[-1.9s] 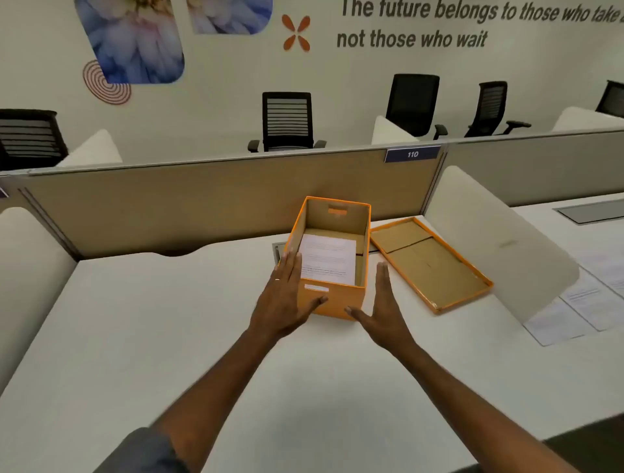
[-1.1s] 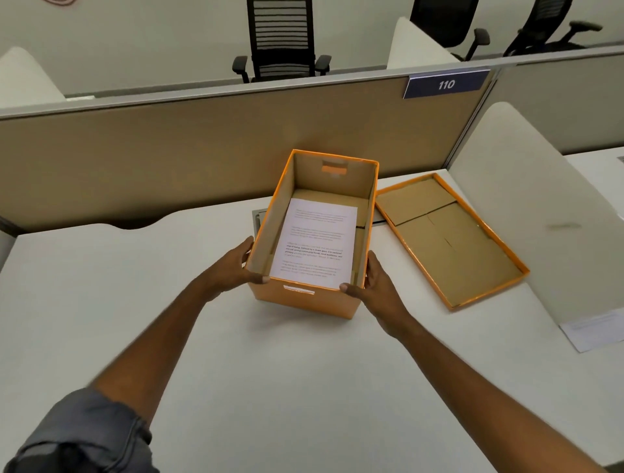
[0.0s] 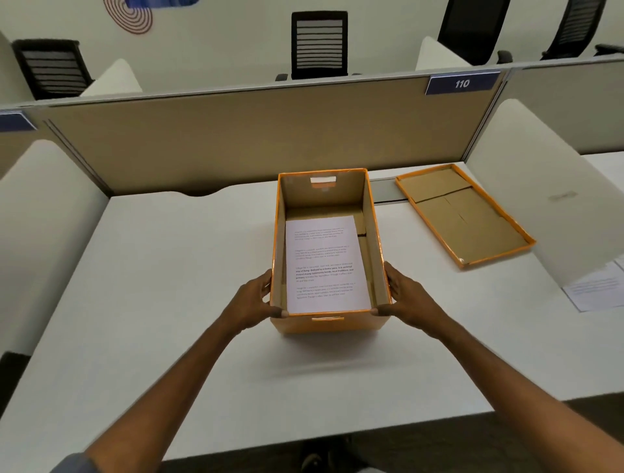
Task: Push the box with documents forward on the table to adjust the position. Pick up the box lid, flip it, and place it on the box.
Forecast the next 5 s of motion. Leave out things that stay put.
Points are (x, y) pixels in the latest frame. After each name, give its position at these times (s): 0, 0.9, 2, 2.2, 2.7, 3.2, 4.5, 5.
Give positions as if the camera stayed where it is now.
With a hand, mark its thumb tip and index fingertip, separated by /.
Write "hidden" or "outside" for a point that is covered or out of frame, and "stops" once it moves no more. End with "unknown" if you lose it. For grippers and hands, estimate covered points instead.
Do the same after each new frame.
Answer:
orange cardboard box: (327, 252) (313, 276) stops
orange box lid: (464, 215) (464, 215) (464, 215) (464, 215) (458, 227) (458, 227) (401, 196) (388, 182)
left hand: (290, 318)/(282, 273) (310, 307)/(285, 271) (499, 273)/(483, 249) (495, 276)/(479, 254) (469, 269)/(437, 242) (472, 274)/(448, 251) (398, 266)/(442, 236) (410, 200)/(414, 159)
right hand: (372, 315)/(375, 264) (386, 306)/(414, 267) (504, 266)/(510, 245) (502, 270)/(504, 251) (504, 270)/(521, 234) (516, 268)/(519, 232) (487, 251)/(473, 241) (460, 216)/(429, 219)

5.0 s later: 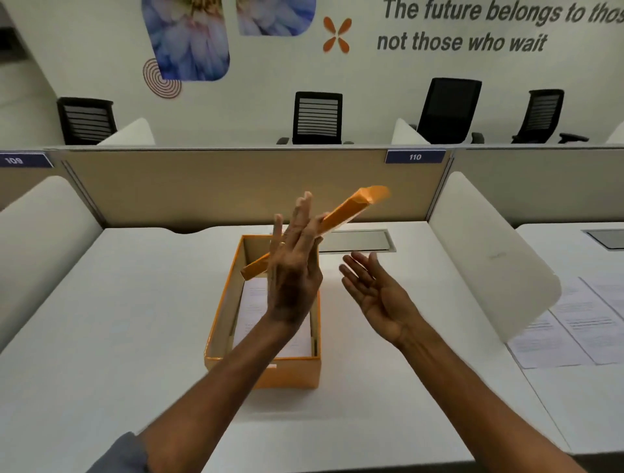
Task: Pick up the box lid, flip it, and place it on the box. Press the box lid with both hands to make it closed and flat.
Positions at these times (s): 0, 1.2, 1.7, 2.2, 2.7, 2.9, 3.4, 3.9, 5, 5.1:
orange box lid: (322, 227) (274, 274) (269, 287) (269, 296) (267, 297) (270, 297) (272, 295) (279, 310) stops
left hand: (314, 238)/(312, 207) (222, 337)/(209, 331) (210, 341)/(199, 326) (212, 348)/(206, 322) (213, 351)/(202, 322) (215, 343)/(208, 311) (245, 326)/(241, 304) (260, 244)/(260, 238) (265, 278)/(263, 260) (264, 282)/(262, 263)
right hand: (367, 257)/(350, 259) (311, 306)/(327, 284) (298, 315)/(317, 294) (289, 329)/(312, 305) (293, 337)/(309, 310) (293, 333)/(308, 306) (271, 322)/(291, 297) (289, 243)/(304, 231) (276, 269)/(291, 251) (275, 273)/(289, 253)

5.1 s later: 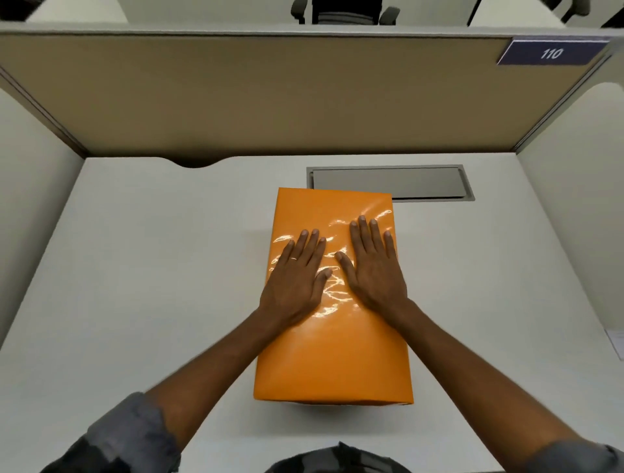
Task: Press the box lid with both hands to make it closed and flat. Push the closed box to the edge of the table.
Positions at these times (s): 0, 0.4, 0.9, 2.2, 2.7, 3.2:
orange cardboard box: hidden hidden (326, 398) (265, 380) (103, 303) (77, 269)
orange box lid: (334, 291) (331, 294) (333, 303) (249, 285) (79, 203) (35, 182)
left hand: (327, 271)/(319, 239) (328, 313)/(315, 269) (275, 360)/(260, 316) (200, 360)/(183, 331) (12, 266)/(12, 261) outside
right hand: (341, 257)/(357, 225) (343, 320)/(357, 279) (394, 373)/(393, 346) (309, 348)/(316, 327) (129, 270)/(138, 258) (75, 237)/(92, 226)

